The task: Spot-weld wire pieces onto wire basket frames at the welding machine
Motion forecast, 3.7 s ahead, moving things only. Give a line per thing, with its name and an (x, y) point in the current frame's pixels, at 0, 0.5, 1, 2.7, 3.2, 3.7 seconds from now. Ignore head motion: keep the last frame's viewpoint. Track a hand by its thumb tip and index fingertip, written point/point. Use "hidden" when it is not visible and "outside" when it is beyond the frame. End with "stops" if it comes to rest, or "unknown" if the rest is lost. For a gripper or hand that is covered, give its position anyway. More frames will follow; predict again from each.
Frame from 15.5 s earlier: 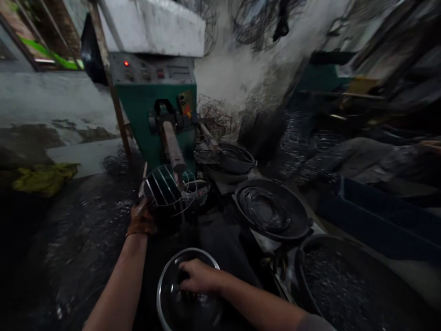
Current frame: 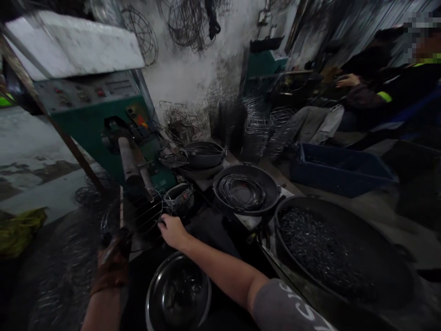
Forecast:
round wire basket frame: (134, 221) (132, 220) (131, 217) (137, 198) (138, 199) (141, 203)
left hand: (128, 244)/(128, 241) (125, 245)/(123, 243) (126, 227)/(120, 227) unknown
right hand: (160, 226)/(157, 227) (158, 227)/(156, 229) (159, 218)/(158, 220) (157, 206)/(156, 208) (158, 205)/(157, 206) (173, 279)/(170, 275)

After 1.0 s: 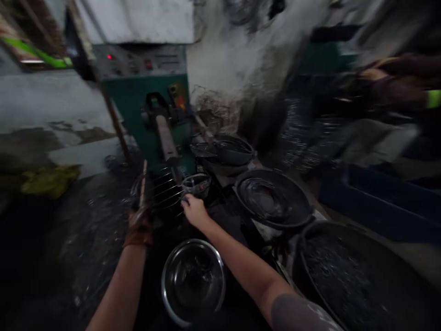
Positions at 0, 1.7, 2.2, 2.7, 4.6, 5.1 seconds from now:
round wire basket frame: (158, 194) (165, 178) (166, 179) (167, 183) (164, 185) (164, 186)
right hand: (184, 202)/(182, 204) (183, 191)/(182, 192) (184, 190)/(182, 191) (187, 264)/(184, 259) (180, 199)/(183, 201) (182, 200)/(181, 200)

